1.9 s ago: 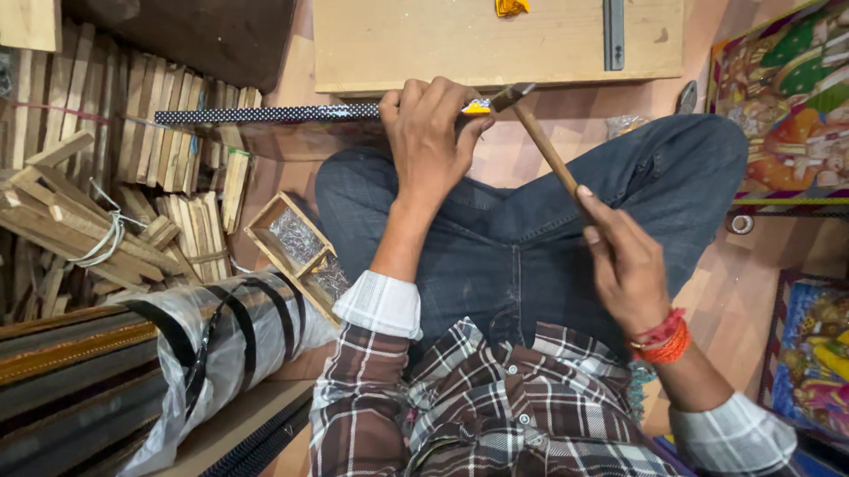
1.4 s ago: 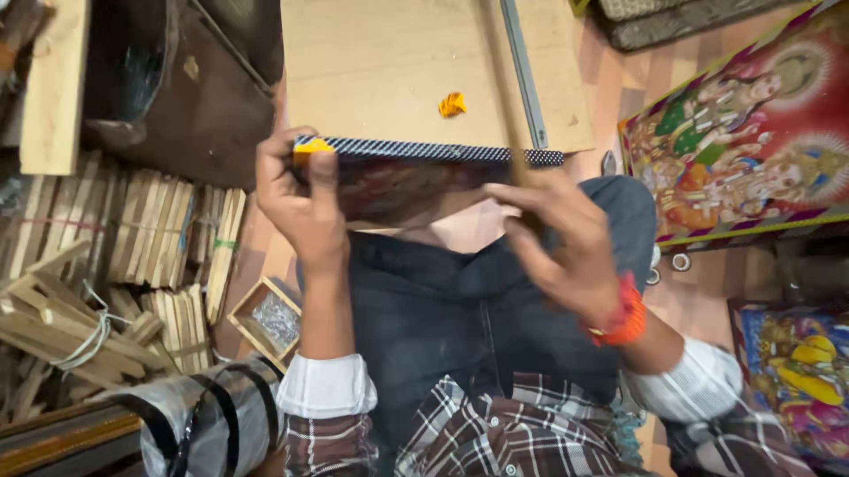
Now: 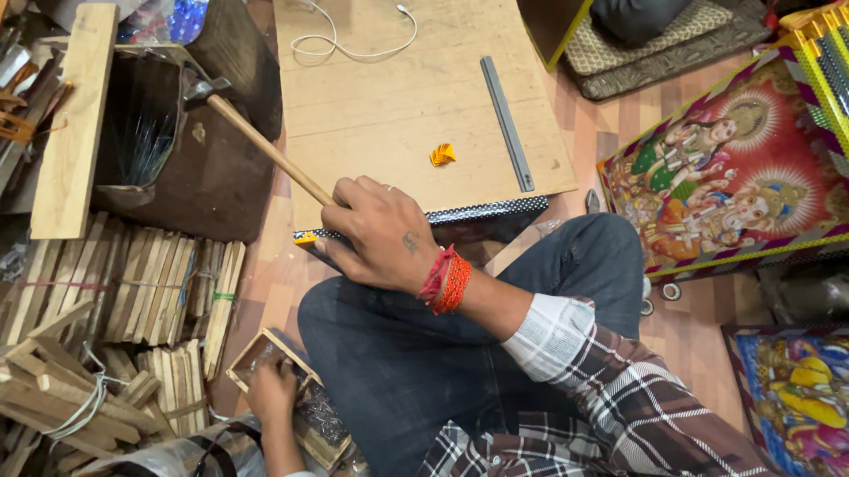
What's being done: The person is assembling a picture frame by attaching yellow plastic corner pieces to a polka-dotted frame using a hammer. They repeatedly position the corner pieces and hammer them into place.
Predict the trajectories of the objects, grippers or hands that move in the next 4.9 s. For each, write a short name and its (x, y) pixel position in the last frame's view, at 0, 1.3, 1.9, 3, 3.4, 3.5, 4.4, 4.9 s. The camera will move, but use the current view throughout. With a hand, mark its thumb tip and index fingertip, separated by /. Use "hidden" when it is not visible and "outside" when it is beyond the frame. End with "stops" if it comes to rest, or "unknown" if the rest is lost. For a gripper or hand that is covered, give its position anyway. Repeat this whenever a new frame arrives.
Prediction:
polka-dotted picture frame: (444, 228) (438, 244) (452, 238) (451, 235) (455, 232) (443, 230) (327, 241) (323, 240)
wooden-handled hammer: (279, 159) (377, 212) (405, 254) (444, 208) (421, 237) (438, 269) (490, 363) (490, 363)
yellow plastic corner piece: (305, 238) (336, 242) hidden (336, 232) (335, 230) (313, 226) (203, 232) (201, 225)
left hand: (288, 354)/(282, 346) (330, 243)/(328, 239) (336, 236)/(334, 230) (357, 235)/(338, 221) (349, 235)/(334, 219) (322, 232)/(311, 219) (451, 224)/(432, 192) (425, 196)/(417, 161)
right hand: (318, 251)/(338, 232) (457, 258)/(430, 214) (529, 284)/(480, 258) (532, 273)/(488, 239) (524, 284)/(485, 255) (534, 309)/(492, 283) (463, 154)/(465, 151) (476, 154)/(472, 146)

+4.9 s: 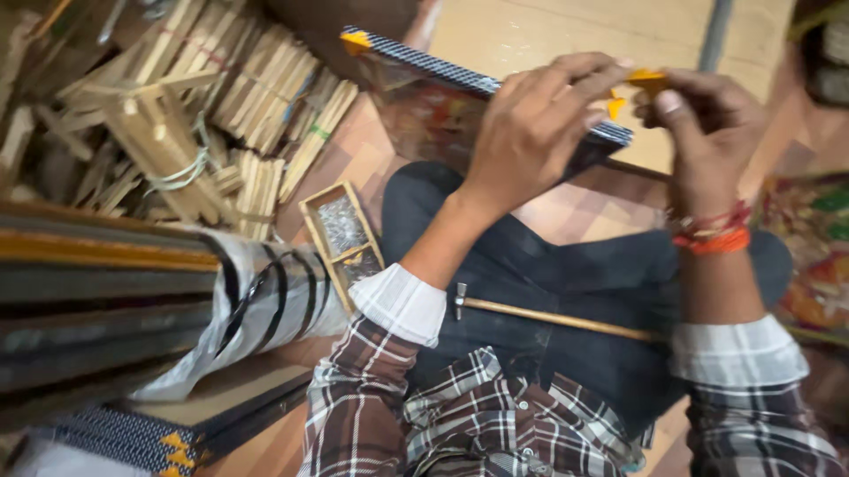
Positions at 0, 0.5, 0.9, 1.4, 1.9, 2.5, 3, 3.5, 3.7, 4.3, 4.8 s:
wooden-handled hammer: (557, 318) (557, 318) (557, 318) (557, 318) (557, 318) (557, 318) (557, 318) (557, 318) (557, 318) (608, 300) (728, 239)
yellow plastic corner piece: (356, 38) (348, 53) (349, 49) (348, 51) (347, 53) (345, 53) (347, 45) (346, 46) (345, 57) (351, 58) (344, 61)
yellow plastic corner piece: (646, 78) (605, 107) (603, 112) (578, 129) (603, 144) (603, 152) (602, 145) (595, 143) (597, 158) stops
left hand: (602, 117)/(624, 70) (580, 124)/(606, 91) (569, 126)/(602, 94) (547, 132)/(577, 113) (529, 135)/(542, 105) (353, 225)/(354, 215) (339, 224)/(339, 219) (475, 161)/(479, 152) (588, 158)/(593, 146) (585, 163)/(586, 153) (588, 161)/(585, 147)
right hand: (663, 98)/(665, 86) (611, 113)/(625, 105) (606, 127)/(633, 106) (583, 136)/(599, 129) (614, 155)/(624, 141) (611, 167)/(624, 161) (603, 154)/(624, 150) (604, 153)/(616, 149) (593, 170)/(605, 161) (628, 338)/(629, 303) (728, 302)/(733, 256)

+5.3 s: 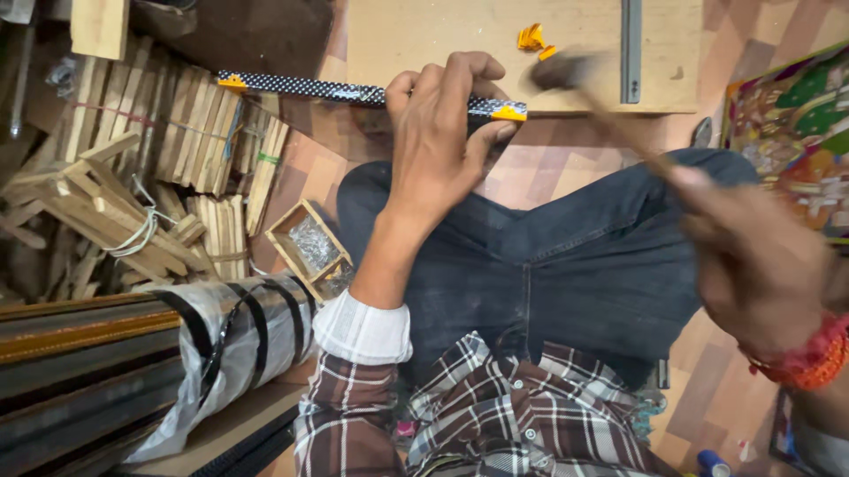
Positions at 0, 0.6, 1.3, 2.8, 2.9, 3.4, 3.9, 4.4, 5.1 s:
polka-dotted picture frame: (369, 106) (370, 107) (370, 106) (529, 145) (528, 148) (539, 145) (540, 146) (541, 145) (548, 142)
wooden-handled hammer: (637, 146) (637, 147) (611, 177) (373, 43) (371, 40) (386, 59) (395, 83) (441, 151) (455, 130)
yellow plastic corner piece: (508, 114) (510, 115) (510, 114) (378, 123) (379, 124) (389, 120) (397, 124) (384, 125) (398, 122)
left hand: (508, 123)/(492, 67) (510, 127)/(493, 67) (532, 126)/(510, 95) (337, 231)/(334, 224) (333, 230)/(332, 225) (341, 173)/(337, 162) (394, 124)/(392, 119) (395, 123)/(393, 117) (410, 129)/(404, 113)
right hand: (682, 222)/(668, 172) (678, 219)/(659, 175) (641, 246)/(646, 200) (394, 131)/(417, 123) (395, 132)/(418, 124) (406, 124)/(430, 119) (439, 134)/(439, 79) (538, 207)/(501, 171) (549, 190)/(523, 152)

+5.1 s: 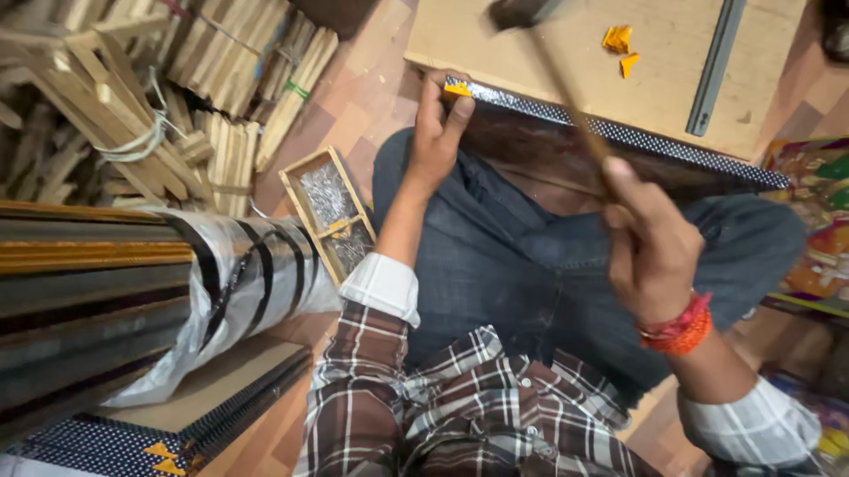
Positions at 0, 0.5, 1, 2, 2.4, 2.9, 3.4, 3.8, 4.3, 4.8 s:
polka-dotted picture frame: (610, 154) (607, 154) (607, 151) (551, 125) (483, 118) (461, 107) (448, 95) (441, 92) (449, 100) (459, 94)
wooden-handled hammer: (581, 122) (546, 132) (534, 140) (543, 253) (552, 306) stops
yellow plastic corner piece: (458, 89) (459, 88) (455, 85) (409, 50) (375, 38) (315, 18) (314, 19) (312, 19) (314, 13) outside
yellow plastic corner piece: (627, 64) (627, 64) (627, 64) (627, 64) (627, 64) (639, 73) (608, 111) (605, 114) (632, 139) (611, 135)
left hand: (470, 101)/(465, 82) (472, 98)/(467, 78) (473, 98)/(466, 78) (396, 64)/(399, 32) (371, 28)/outside (593, 117)/(620, 72) (583, 122)/(608, 91) (573, 120)/(604, 93) (565, 124)/(602, 94) (327, 149)/(321, 146)
right hand: (614, 206)/(612, 161) (610, 207)/(593, 162) (603, 216)/(582, 166) (583, 291)/(578, 260) (635, 115)/(646, 105) (649, 87)/(654, 83) (612, 121)/(627, 110) (605, 125)/(621, 109) (629, 148)/(646, 141) (612, 146)/(629, 146)

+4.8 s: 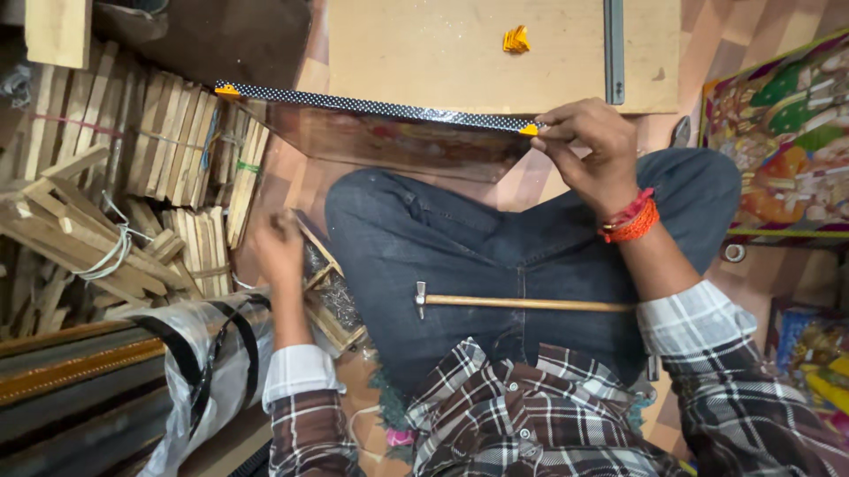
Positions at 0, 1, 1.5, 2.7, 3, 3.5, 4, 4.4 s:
wooden-handled hammer: (524, 303) (524, 303) (524, 303) (593, 204) (625, 214) (610, 193) (581, 184) (594, 183)
yellow plastic corner piece: (529, 130) (525, 148) (530, 152) (529, 144) stops
left hand: (291, 211)/(286, 209) (407, 188)/(415, 175) (521, 155)/(521, 143) (517, 144)/(514, 133) (519, 148)/(515, 125) (516, 145)/(514, 98) stops
right hand: (536, 139)/(549, 134) (540, 157)/(541, 150) (537, 167)/(538, 154) (618, 269)/(620, 230) (629, 264)/(633, 232) (619, 260)/(626, 223) (631, 264)/(623, 222) (628, 263)/(615, 213)

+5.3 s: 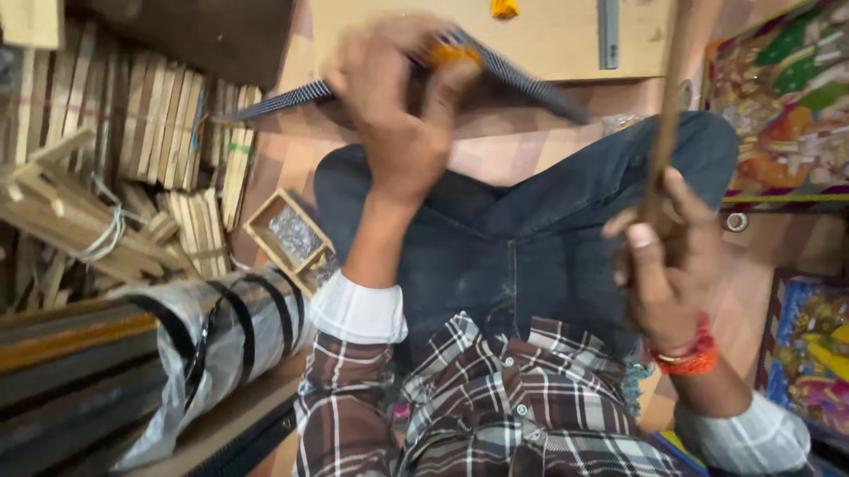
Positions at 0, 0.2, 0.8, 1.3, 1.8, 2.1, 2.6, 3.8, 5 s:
polka-dotted picture frame: (424, 93) (519, 85) (568, 112) (550, 112) (551, 115) (556, 120) (547, 116) (543, 113) (509, 107)
wooden-handled hammer: (667, 113) (649, 58) (409, 25) (408, 22) (408, 26) (410, 35) (505, 70) (525, 112) (541, 168)
yellow plastic corner piece: (452, 54) (353, 32) (397, 88) (396, 88) (395, 90) (395, 96) (399, 100) (405, 87) (362, 72)
left hand: (459, 78)/(426, 50) (359, 48)/(350, 22) (378, 107)/(374, 92) (321, 227)/(320, 218) (294, 184)/(287, 166) (374, 119)/(367, 106) (392, 98)/(393, 91) (428, 97)/(411, 69) (381, 85)/(358, 55)
right hand: (632, 225)/(658, 176) (585, 176)/(598, 145) (424, 96)/(435, 81) (420, 96)/(441, 83) (419, 98)/(442, 85) (420, 104)/(440, 89) (563, 164)/(558, 101) (657, 181)/(624, 131) (605, 224)/(572, 187)

